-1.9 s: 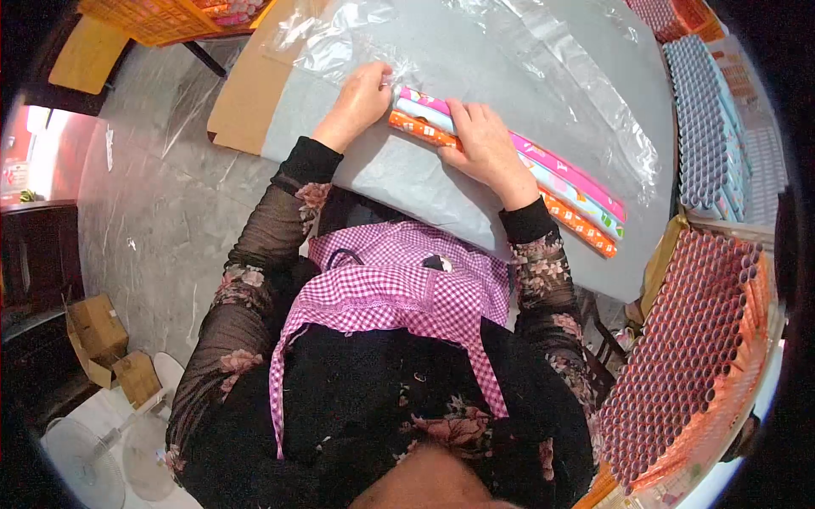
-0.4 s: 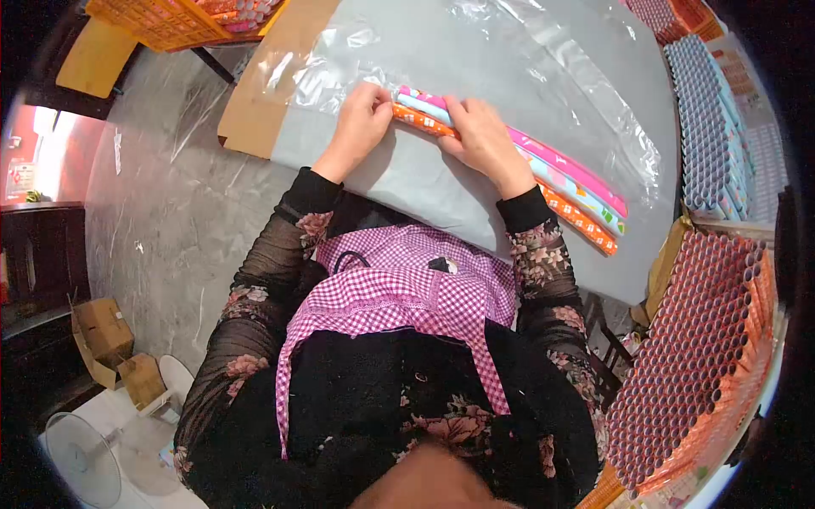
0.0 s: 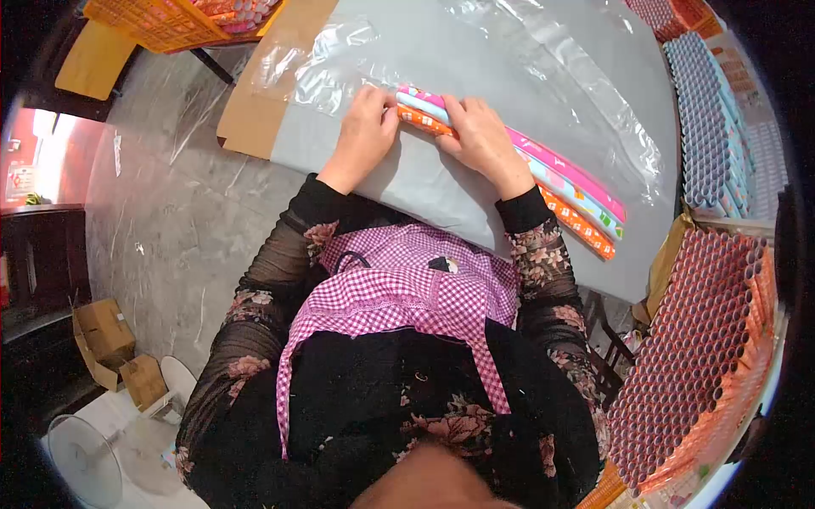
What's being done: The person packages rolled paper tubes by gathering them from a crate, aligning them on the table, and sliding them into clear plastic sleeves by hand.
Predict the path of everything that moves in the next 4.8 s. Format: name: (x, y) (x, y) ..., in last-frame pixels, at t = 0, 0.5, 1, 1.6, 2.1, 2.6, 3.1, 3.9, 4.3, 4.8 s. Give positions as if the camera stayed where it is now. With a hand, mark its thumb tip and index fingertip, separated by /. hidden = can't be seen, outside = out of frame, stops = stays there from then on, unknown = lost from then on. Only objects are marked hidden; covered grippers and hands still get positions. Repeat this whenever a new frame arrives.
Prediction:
bundle of three colorful paper rolls: (522, 163) (522, 159) (522, 159) (522, 155) (513, 155) (518, 156) (515, 159) (475, 127) (451, 121) (432, 104)
clear plastic sleeve: (326, 71) (343, 64) (382, 55) (375, 67) (362, 62) (366, 65) (360, 74) (374, 78) (359, 83) (385, 78)
left hand: (392, 108)/(389, 105) (421, 101)/(422, 95) (450, 126)/(452, 117) (353, 42)/(350, 30) (415, 124)/(450, 78) (433, 136)/(453, 94) (441, 153)/(461, 110) (458, 159)/(476, 110) (449, 166)/(469, 115) (477, 178)/(495, 128)
right hand: (447, 133)/(446, 100) (445, 130)/(448, 104) (455, 117)/(456, 84) (453, 131)/(454, 100) (451, 129)/(454, 98) (475, 157)/(488, 110) (532, 200)/(549, 151) (475, 156)/(493, 108) (538, 220)/(561, 170) (520, 197)/(545, 156)

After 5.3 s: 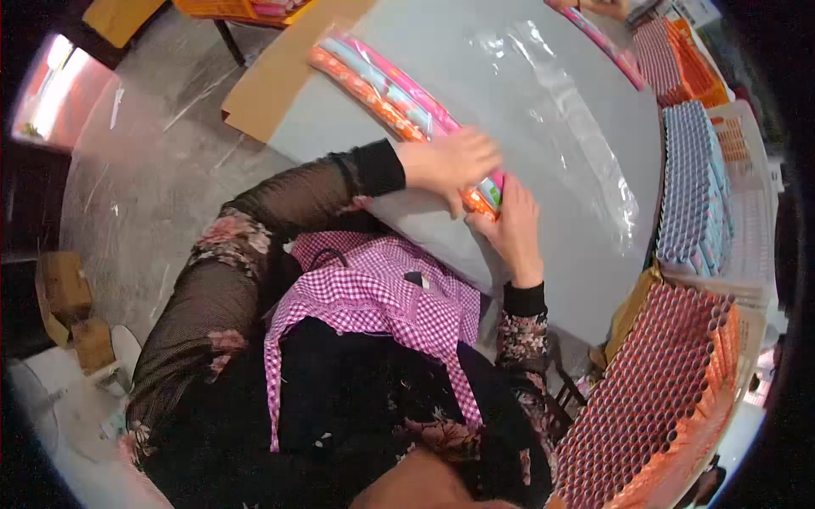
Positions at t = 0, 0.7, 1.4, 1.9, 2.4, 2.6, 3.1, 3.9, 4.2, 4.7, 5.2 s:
bundle of three colorful paper rolls: (410, 115) (427, 136) (398, 106) (393, 98) (397, 103) (398, 104) (390, 109) (391, 106) (384, 102) (368, 89) (367, 91)
clear plastic sleeve: (405, 109) (400, 111) (398, 106) (401, 105) (405, 110) (407, 113) (405, 121) (412, 126) (406, 122) (402, 117) (410, 126)
left hand: (451, 207)/(493, 160) (450, 202)/(485, 158) (472, 218)/(493, 180) (460, 224)/(500, 179) (429, 184)/(468, 132) (440, 190)/(479, 136) (434, 187)/(471, 130) (438, 195)/(472, 134) (389, 119)/(403, 67) (370, 88)/(365, 53) (377, 98)/(374, 67)
right hand: (474, 215)/(508, 173) (550, 250)/(540, 223) (537, 208)/(516, 180) (526, 202)/(513, 177) (534, 212)/(515, 184) (535, 215)/(519, 183) (506, 201)/(515, 184) (542, 225)/(544, 218) (548, 221)/(555, 210) (528, 220)/(541, 219) (528, 210)/(542, 198)

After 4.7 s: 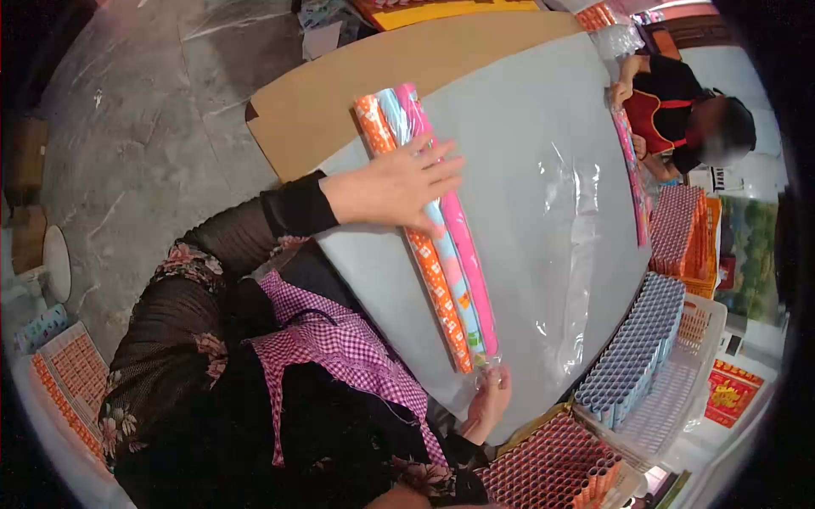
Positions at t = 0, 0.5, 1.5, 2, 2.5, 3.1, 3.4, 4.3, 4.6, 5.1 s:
bundle of three colorful paper rolls: (436, 227) (434, 228) (452, 269) (448, 268) (442, 277) (443, 281) (438, 278) (444, 269) (442, 271) (438, 279)
clear plastic sleeve: (442, 244) (443, 251) (464, 293) (470, 306) (461, 303) (453, 297) (451, 295) (446, 279) (449, 284) (454, 300)
left hand: (439, 230)/(453, 177) (440, 245)/(454, 202) (439, 242)/(466, 210) (436, 235)/(467, 202) (431, 247)/(463, 210) (430, 256)/(459, 214) (423, 250)/(455, 209) (428, 254)/(452, 212) (427, 252)/(456, 212) (426, 249)/(459, 215)
right hand: (493, 369)/(502, 362) (496, 359)/(511, 348) (517, 388)/(518, 379) (493, 378)/(495, 362) (489, 371)/(485, 363) (489, 364)/(481, 358) (489, 359)/(477, 362) (492, 359)/(488, 370) stops

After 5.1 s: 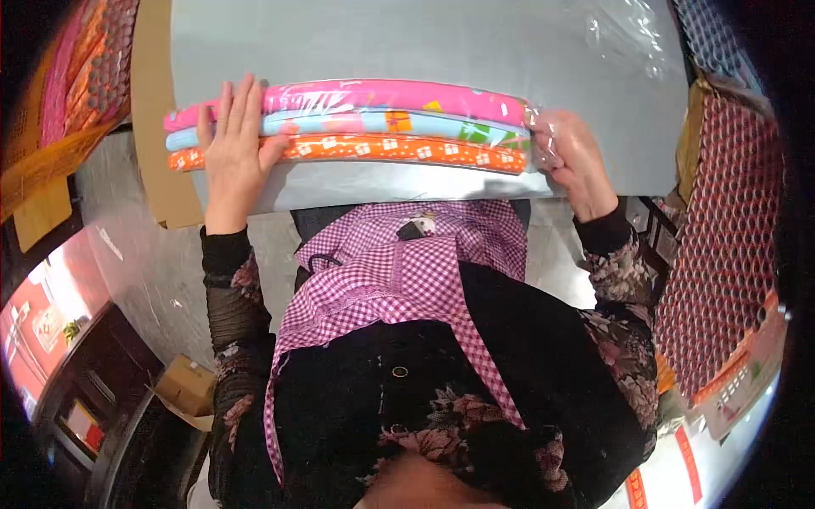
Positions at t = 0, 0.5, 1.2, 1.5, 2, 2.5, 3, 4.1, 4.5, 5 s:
bundle of three colorful paper rolls: (344, 122) (344, 121) (335, 111) (340, 110) (349, 113) (353, 114) (348, 115) (325, 110) (342, 112) (344, 111)
clear plastic sleeve: (367, 122) (362, 121) (356, 109) (358, 109) (367, 113) (378, 111) (370, 112) (347, 109) (360, 111) (368, 110)
right hand: (532, 114)/(546, 132) (524, 143)/(515, 146) (531, 124)/(527, 132) (530, 124)/(522, 129) (528, 121)/(533, 132) (526, 119)/(540, 135) (524, 151)/(527, 167) (525, 139)/(520, 147) (513, 150)/(523, 167) (524, 138)/(520, 148)

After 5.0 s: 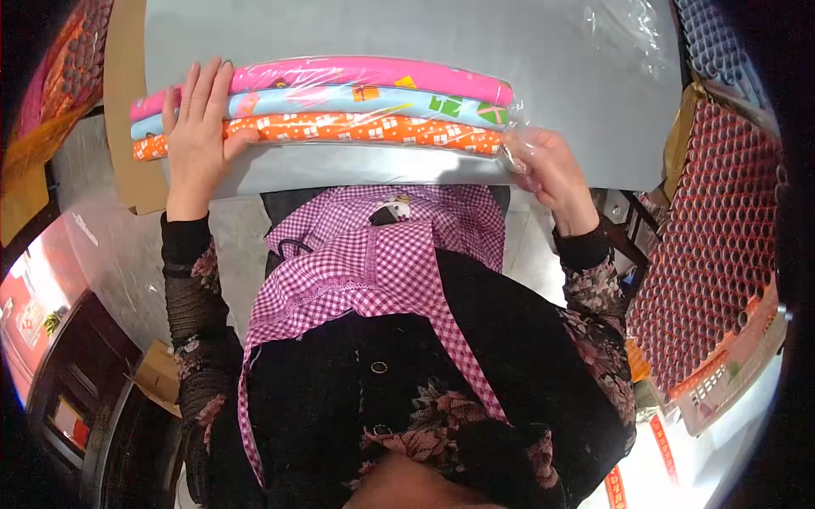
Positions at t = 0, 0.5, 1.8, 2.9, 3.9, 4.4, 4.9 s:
bundle of three colorful paper rolls: (315, 101) (318, 97) (305, 99) (320, 93) (303, 97) (309, 75) (306, 61)
clear plastic sleeve: (339, 101) (360, 98) (346, 97) (363, 91) (319, 96) (326, 78) (326, 70)
left hand: (263, 129)/(229, 63) (263, 124)/(225, 63) (194, 103)/(177, 71) (189, 99)/(177, 68) (179, 135)/(151, 117) (329, 119)/(320, 62) (335, 105)/(303, 41)
right hand: (509, 136)/(504, 146) (596, 112)/(589, 102) (229, 160)/(220, 98) (449, 147)/(493, 73) (480, 150)/(510, 90) (481, 180)/(506, 121) (488, 187)/(496, 191)

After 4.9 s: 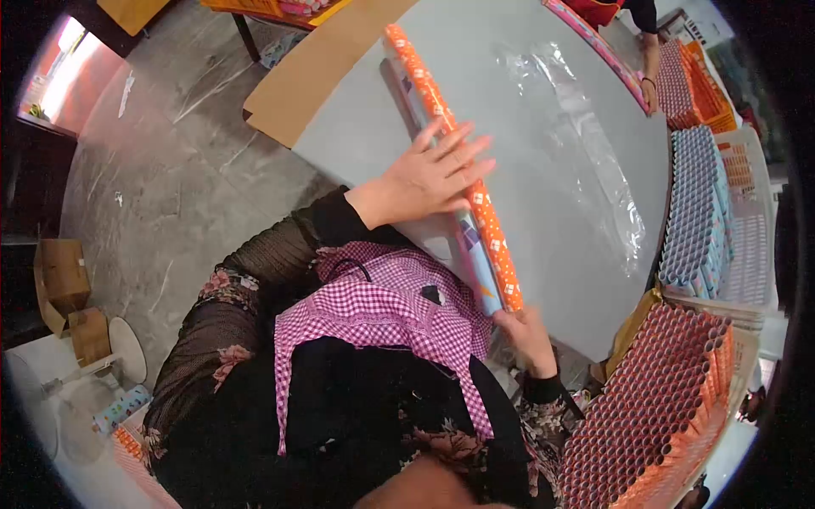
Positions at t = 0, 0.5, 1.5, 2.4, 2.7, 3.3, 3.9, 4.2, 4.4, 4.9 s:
bundle of three colorful paper rolls: (461, 172) (455, 166) (464, 189) (456, 163) (452, 155) (452, 155) (454, 158) (455, 160) (474, 169) (476, 173)
clear plastic sleeve: (466, 186) (459, 183) (466, 206) (464, 174) (461, 166) (460, 166) (462, 168) (462, 171) (481, 181) (484, 186)
left hand: (464, 208)/(489, 166) (477, 247)/(494, 213) (471, 196)/(491, 162) (469, 199)/(477, 158) (476, 411)/(558, 380) (473, 382)/(434, 396) unknown
right hand: (498, 313)/(498, 321) (490, 306)/(468, 326) (493, 300)/(471, 312) (516, 286)/(520, 285) (526, 274)/(528, 274) (525, 272)/(530, 265) (526, 269)/(529, 261) (527, 270)/(530, 265) (529, 270)/(532, 265) (536, 271)/(544, 259)

